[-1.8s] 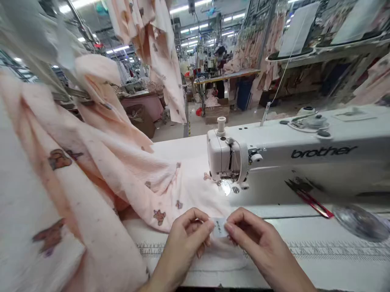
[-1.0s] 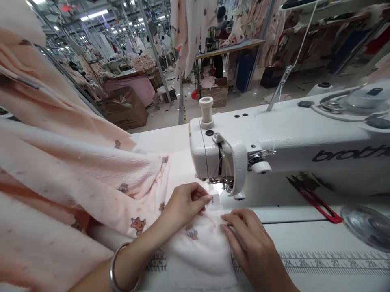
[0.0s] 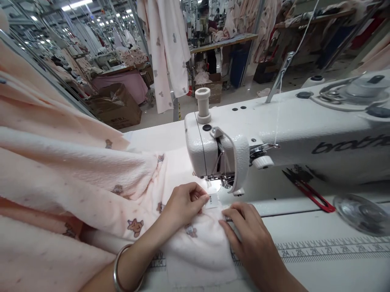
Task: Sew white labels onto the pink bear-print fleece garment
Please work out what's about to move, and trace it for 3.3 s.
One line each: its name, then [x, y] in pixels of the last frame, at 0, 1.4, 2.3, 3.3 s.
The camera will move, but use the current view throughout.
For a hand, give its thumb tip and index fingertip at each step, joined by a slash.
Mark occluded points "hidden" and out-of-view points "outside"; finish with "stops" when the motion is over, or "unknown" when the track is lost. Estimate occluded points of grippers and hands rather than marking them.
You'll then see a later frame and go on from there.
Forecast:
small white label: [211, 200] [210, 202] [212, 199] [211, 189]
left hand: [209, 196]/[206, 201] [202, 200]/[202, 196] [204, 231]/[215, 210] [198, 216]/[210, 199]
right hand: [227, 219]/[223, 217] [226, 221]/[218, 206] [225, 221]/[219, 204] unknown

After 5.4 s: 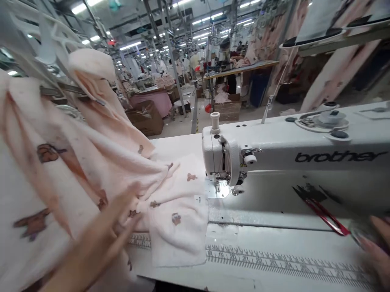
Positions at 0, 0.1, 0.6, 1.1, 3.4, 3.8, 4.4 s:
pink bear-print fleece garment: hidden hidden hidden [22, 257] hidden hidden [102, 213]

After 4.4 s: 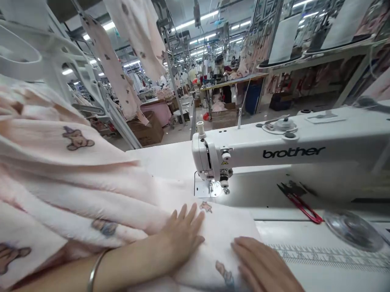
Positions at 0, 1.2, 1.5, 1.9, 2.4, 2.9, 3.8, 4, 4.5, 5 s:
small white label: hidden hidden hidden hidden [198, 207] [204, 191] [213, 197] stops
pink bear-print fleece garment: [110, 207] [107, 206] [106, 206] [106, 206] [106, 206] [127, 192] [145, 192] stops
left hand: [196, 225]/[201, 208] [172, 153]/[174, 145] [111, 118]/[110, 116] [116, 123]/[118, 120] [198, 208]/[200, 209] [203, 192]/[200, 196] [210, 196]/[209, 199] [211, 196]/[210, 198] [203, 212]/[213, 200] [203, 214]/[214, 202]

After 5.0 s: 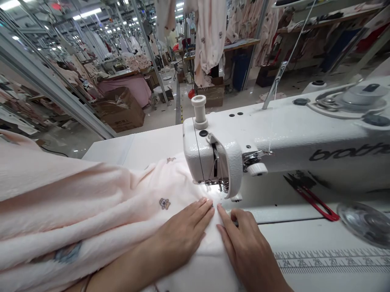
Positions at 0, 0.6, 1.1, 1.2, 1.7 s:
small white label: [215, 202] [206, 191] [208, 190] [207, 189] [205, 187]
pink bear-print fleece garment: [110, 219] [107, 214] [109, 211] stops
left hand: [202, 230]/[214, 211] [195, 218]/[206, 202] [195, 214]/[205, 198] [195, 214]/[205, 198] [194, 204]/[203, 192]
right hand: [223, 225]/[220, 206] [212, 211]/[210, 195] [214, 212]/[211, 197] stops

